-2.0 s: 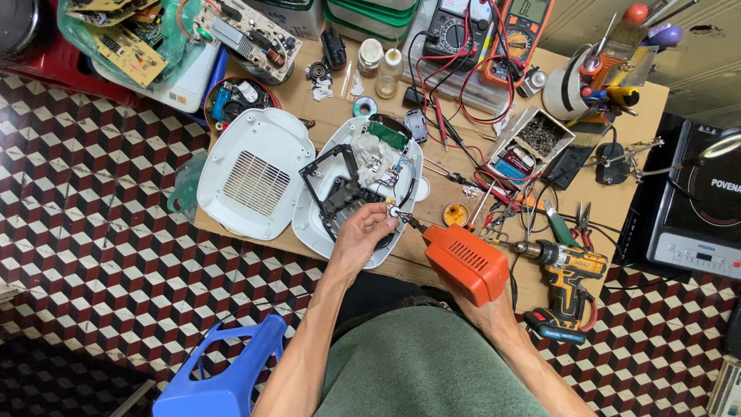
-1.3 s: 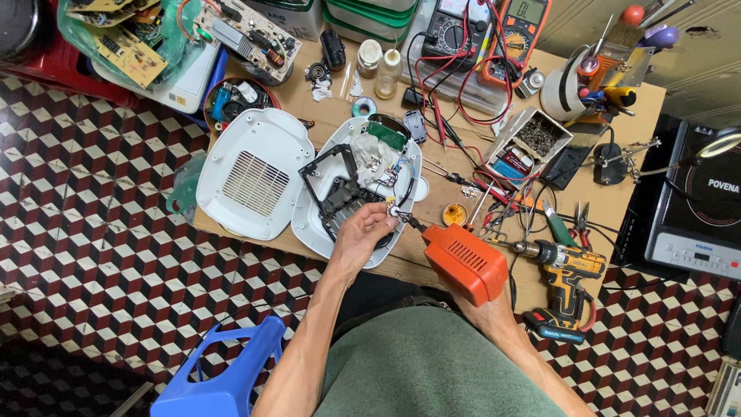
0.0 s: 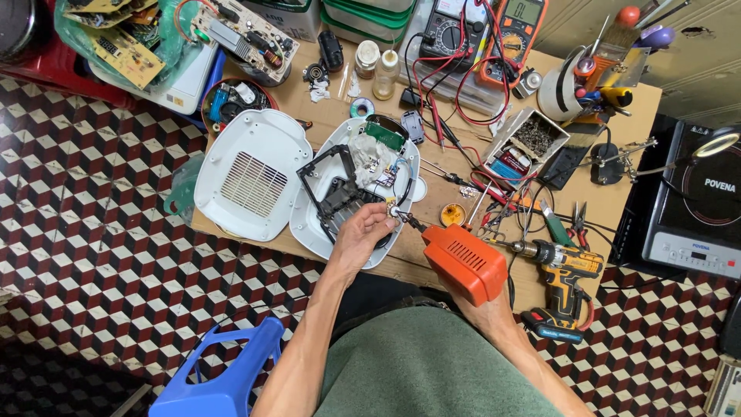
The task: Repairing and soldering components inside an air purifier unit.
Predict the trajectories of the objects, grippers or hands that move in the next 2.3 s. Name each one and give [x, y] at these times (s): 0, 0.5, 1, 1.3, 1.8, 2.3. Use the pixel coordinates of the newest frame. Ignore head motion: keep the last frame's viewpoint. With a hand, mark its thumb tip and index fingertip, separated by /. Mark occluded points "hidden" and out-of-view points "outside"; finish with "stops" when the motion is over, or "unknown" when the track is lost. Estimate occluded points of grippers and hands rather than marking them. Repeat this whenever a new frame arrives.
orange soldering gun: [464, 262] [465, 262] [466, 262] [466, 261] [467, 262] [542, 268]
right hand: [439, 270]/[437, 249] [440, 270]/[437, 250] [440, 268]/[438, 249] [439, 269]/[438, 249] [441, 270]/[440, 249] [528, 275]/[555, 261]

